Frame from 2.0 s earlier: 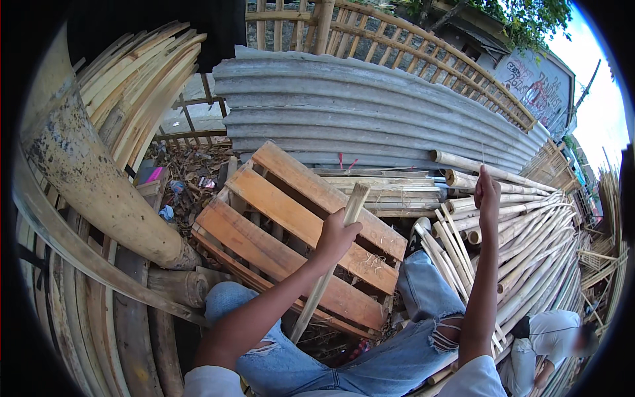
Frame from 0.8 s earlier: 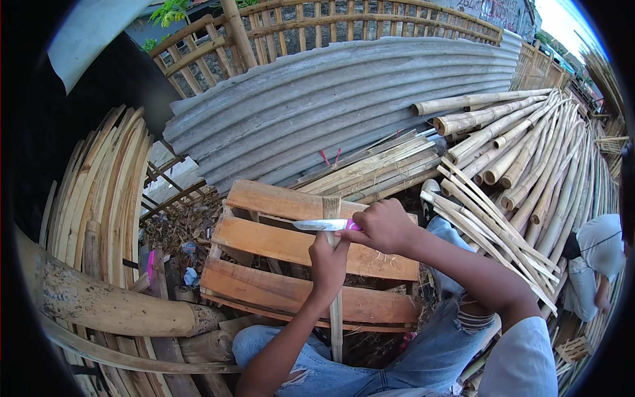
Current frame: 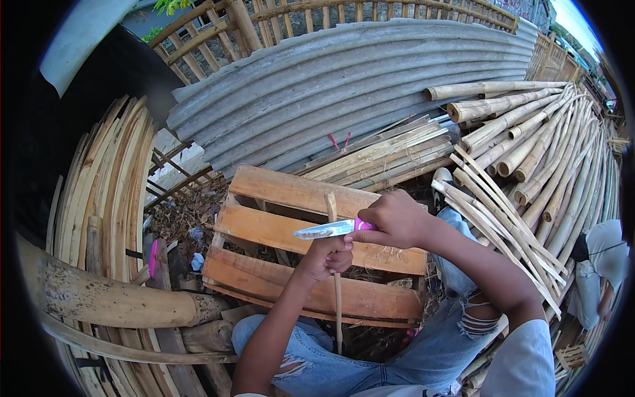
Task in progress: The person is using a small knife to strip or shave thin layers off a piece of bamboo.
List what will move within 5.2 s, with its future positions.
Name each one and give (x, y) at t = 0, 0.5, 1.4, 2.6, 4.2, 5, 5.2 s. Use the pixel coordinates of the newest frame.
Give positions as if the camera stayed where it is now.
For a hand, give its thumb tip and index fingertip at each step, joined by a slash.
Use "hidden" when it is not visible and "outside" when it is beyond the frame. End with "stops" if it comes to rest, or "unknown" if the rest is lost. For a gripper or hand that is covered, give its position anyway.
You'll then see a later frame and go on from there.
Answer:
small knife with pink handle: (339, 228) (332, 233) (345, 225) (467, 98) (451, 103) (431, 120) (392, 149)
left hand: (348, 243)/(342, 244) (354, 247)/(345, 251) (364, 241)/(356, 245) (365, 240)/(349, 242) (365, 235)/(351, 238) (364, 236)/(352, 238) (357, 231)/(353, 224)
right hand: (351, 240)/(381, 227) (344, 243)/(379, 231) (356, 235)/(384, 228) (471, 107)/(482, 141) (450, 122)/(464, 154) (433, 125)/(454, 154) (399, 156)/(423, 177)

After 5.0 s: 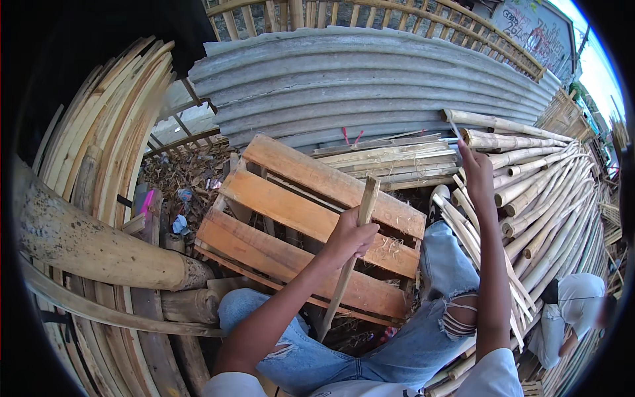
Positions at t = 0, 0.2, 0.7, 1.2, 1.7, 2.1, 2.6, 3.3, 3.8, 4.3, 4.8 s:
flat bamboo strip: (350, 261) (347, 260) (342, 260) (333, 227) (344, 145) (342, 75) (372, 2) (421, 20) (441, 58) (474, 72) (469, 54)
small knife with pink handle: (458, 136) (418, 152) (413, 167) (399, 188) (343, 250) (355, 158) (398, 18) (443, 43) (461, 75) (486, 99) (479, 97)
left hand: (378, 227)/(366, 226) (376, 219)/(370, 212) (353, 243)/(353, 239) (360, 158)/(347, 170) outside (375, 0)/outside outside outside outside outside outside
right hand: (460, 141)/(470, 172) (424, 160)/(438, 185) (417, 174)/(429, 195) (383, 198)/(392, 201) (325, 280)/(321, 266) (319, 193)/(334, 179) (355, 48)/(356, 31) (401, 74)/(405, 58) (416, 95)/(427, 85) (440, 118)/(464, 122) (433, 113)/(468, 124)

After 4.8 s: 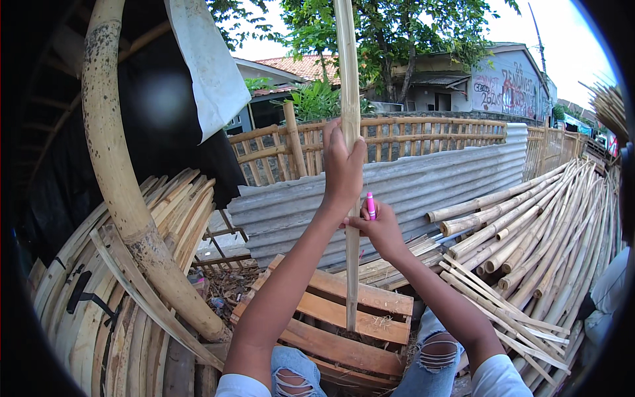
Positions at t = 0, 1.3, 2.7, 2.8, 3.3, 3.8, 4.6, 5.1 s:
flat bamboo strip: (353, 189) (339, 228) (307, 243) (308, 242) (330, 237) (335, 232) (340, 235) (319, 239)
small knife with pink handle: (370, 204) (398, 242) (369, 253) (374, 251) (387, 240) (348, 252) (340, 264) (386, 184)
left hand: (359, 138)/(349, 128) (353, 286)/(347, 276) (297, 254)/(319, 254) (300, 256)/(323, 257) (328, 262)/(344, 260) (337, 264)/(344, 257) (339, 267)/(351, 273) (318, 261)/(333, 267)
right hand: (349, 221)/(367, 220) (385, 254)/(383, 258) (364, 259)/(362, 270) (368, 257)/(366, 268) (367, 261)/(379, 264) (345, 259)/(348, 253) (346, 262)/(353, 256) (375, 202)/(382, 206)

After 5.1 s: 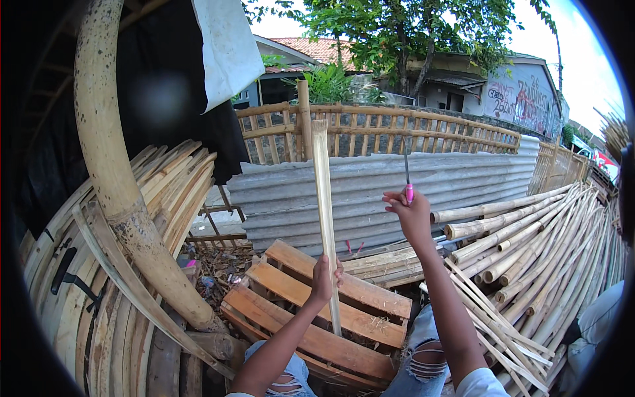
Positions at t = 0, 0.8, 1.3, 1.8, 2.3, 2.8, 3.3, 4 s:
flat bamboo strip: (327, 230) (339, 228) (351, 229) stops
small knife with pink handle: (408, 181) (374, 176) (384, 181) (388, 180) (388, 181) (392, 180) (386, 181) (386, 182)
left hand: (324, 254)/(339, 261) (332, 260)/(349, 274) (339, 172)/(333, 152) (340, 154)/(340, 154) (340, 150)/(340, 151) (337, 194)/(330, 191) (352, 145)/(341, 118) (356, 131)/(351, 121)
right hand: (394, 198)/(401, 203) (351, 200)/(370, 203) (361, 203)/(380, 207) (366, 204)/(385, 207) (365, 204)/(384, 208) (368, 203)/(387, 206) (363, 204)/(384, 208) (362, 204)/(382, 209)

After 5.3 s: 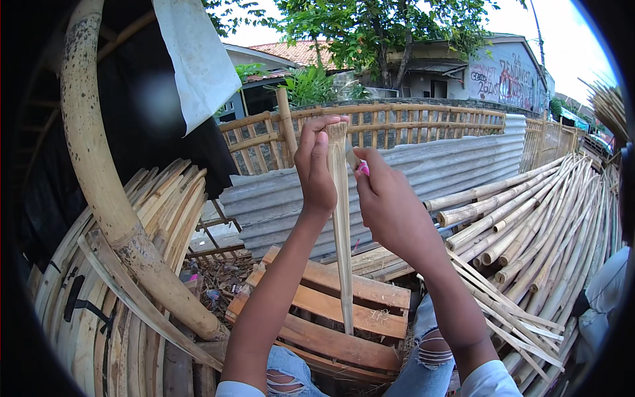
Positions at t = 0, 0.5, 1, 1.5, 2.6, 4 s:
flat bamboo strip: (342, 230) (347, 234) (348, 234) (352, 225) (354, 234) (348, 242)
small knife with pink handle: (358, 165) (367, 171) (365, 170) (363, 179) (367, 180) (361, 186)
left hand: (321, 133)/(339, 123) (341, 137)/(347, 122) (349, 135)/(347, 124) (348, 135)/(346, 124) (352, 140)/(355, 126) (334, 154)/(346, 131)
right hand: (361, 173)/(359, 160) (371, 182)/(367, 168) (369, 184)/(365, 174) (368, 190)/(367, 174) (372, 195)/(371, 172) (362, 203)/(365, 175)

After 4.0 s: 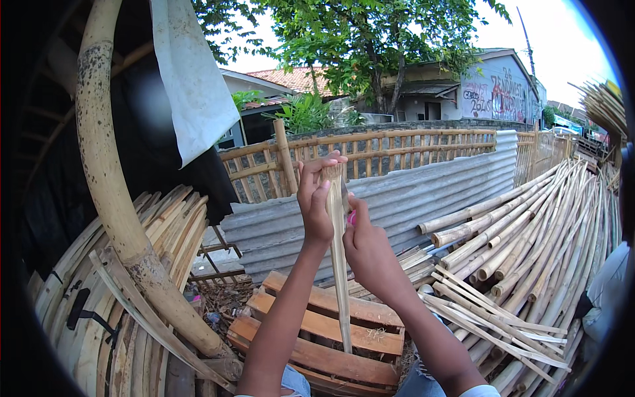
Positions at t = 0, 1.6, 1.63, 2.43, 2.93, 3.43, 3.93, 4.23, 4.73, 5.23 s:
flat bamboo strip: (338, 258) (326, 249) (324, 249) (314, 229) (332, 234) (339, 252) (347, 251) (350, 252) (342, 251) (341, 250)
small knife with pink handle: (348, 208) (331, 233) (328, 231) (318, 207) (341, 188) (348, 198) (359, 214) (361, 219) (353, 233) (354, 226)
left hand: (323, 182)/(334, 161) (306, 178)/(313, 152) (303, 179)/(310, 153) (288, 176)/(294, 154) (311, 174)/(322, 151) (317, 174)/(328, 152) (343, 166)/(347, 153) (349, 163)/(352, 152) (334, 165)/(337, 152) (331, 165)/(334, 152)
right hand: (349, 224)/(352, 199) (333, 265)/(340, 235) (332, 263)/(337, 234) (316, 242)/(322, 217) (340, 210)/(340, 196) (352, 203)/(351, 194) (362, 228)/(364, 211) (363, 232)/(366, 215) (353, 240)/(354, 226) (358, 234)/(360, 223)

